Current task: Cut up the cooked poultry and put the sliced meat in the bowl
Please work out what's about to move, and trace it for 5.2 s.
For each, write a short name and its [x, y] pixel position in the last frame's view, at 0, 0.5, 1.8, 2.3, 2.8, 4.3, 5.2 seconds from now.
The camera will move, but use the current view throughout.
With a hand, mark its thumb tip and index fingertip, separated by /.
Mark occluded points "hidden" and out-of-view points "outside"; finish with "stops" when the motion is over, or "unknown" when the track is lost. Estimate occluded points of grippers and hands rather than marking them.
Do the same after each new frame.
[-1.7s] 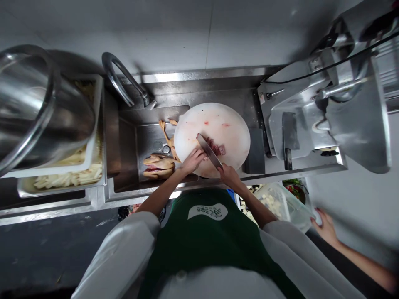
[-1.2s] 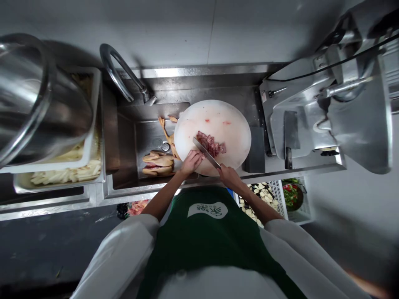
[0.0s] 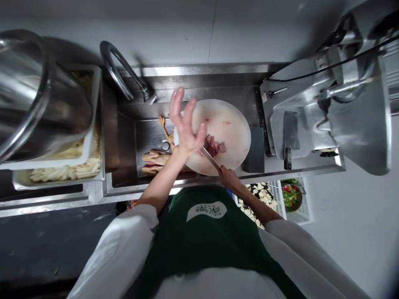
steel cleaver: [210, 158] [214, 161] [199, 147] [198, 138] [194, 140] [203, 119] [187, 137]
left hand: [209, 131]/[198, 106] [229, 137]/[234, 121] unknown
right hand: [218, 171]/[220, 172] [218, 170]/[219, 170] [210, 163]/[212, 161] [210, 160]/[211, 157] [204, 158]/[205, 154] [208, 159]/[208, 154] [200, 160]/[200, 154]

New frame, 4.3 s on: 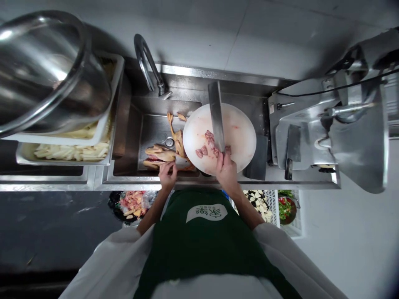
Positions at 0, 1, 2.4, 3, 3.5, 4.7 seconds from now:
steel cleaver: [217, 119] [198, 134] [216, 148] [209, 150] [207, 147] [204, 138]
left hand: [176, 165]/[177, 163] [161, 177]/[163, 177] [209, 153]/[216, 152] [206, 156]/[208, 154] [179, 161]/[180, 162] [175, 165]/[177, 166]
right hand: [217, 157]/[216, 153] [207, 158]/[208, 153] [225, 166]/[223, 168] [219, 169]/[219, 169] [217, 167]/[216, 167] [211, 155]/[212, 148]

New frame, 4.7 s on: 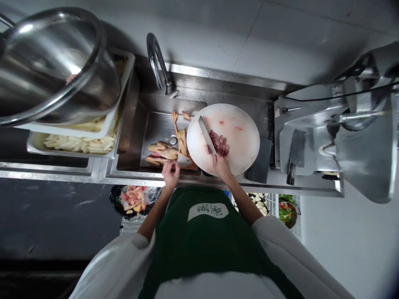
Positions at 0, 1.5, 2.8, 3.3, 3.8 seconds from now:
steel cleaver: [208, 138] [232, 142] [210, 127] [209, 136] [243, 149]
left hand: [177, 164]/[179, 164] [205, 154]/[206, 150] [193, 149]/[194, 148] [210, 153]/[211, 151] [208, 144]/[207, 137]
right hand: [213, 156]/[215, 149] [234, 165]/[232, 167] [219, 152]/[218, 151] [217, 154]/[216, 154] [245, 170]/[244, 176]

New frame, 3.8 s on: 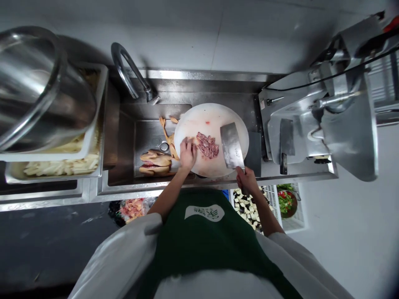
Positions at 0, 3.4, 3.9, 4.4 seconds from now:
steel cleaver: [232, 147] hidden [160, 125] [222, 146]
split poultry carcass: [156, 162] [147, 161] [148, 162] [149, 164]
left hand: [196, 147]/[195, 139] [157, 170]/[160, 170] unknown

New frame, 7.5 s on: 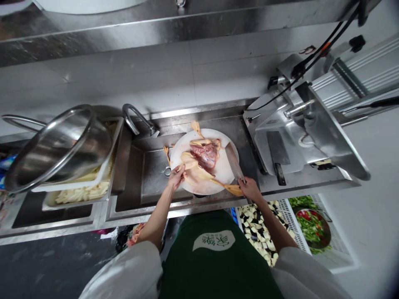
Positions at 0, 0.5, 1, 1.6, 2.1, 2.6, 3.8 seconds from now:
steel cleaver: [234, 163] [234, 163] [234, 163] [235, 161] [235, 162] [219, 166] [194, 156]
left hand: [185, 166]/[184, 168] [180, 179]/[179, 173] [144, 193]/[143, 189] [198, 182]/[197, 182] [190, 159]/[186, 150] unknown
right hand: [239, 179]/[242, 186] [238, 180]/[242, 186] [239, 180]/[241, 185] [242, 179]/[242, 183] [241, 179]/[241, 183] [233, 183]/[232, 183] [208, 167]/[209, 168]

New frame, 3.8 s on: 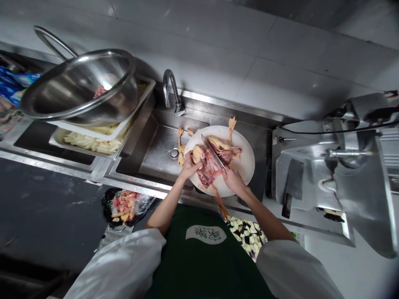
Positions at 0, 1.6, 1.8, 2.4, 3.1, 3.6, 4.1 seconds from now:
left hand: [203, 161]/[194, 151] [214, 123]/[210, 113] [218, 127]/[217, 118] [210, 125]/[210, 127] [206, 126]/[207, 128] [206, 126]/[207, 127] unknown
right hand: [224, 171]/[223, 171] [219, 165]/[219, 162] unknown

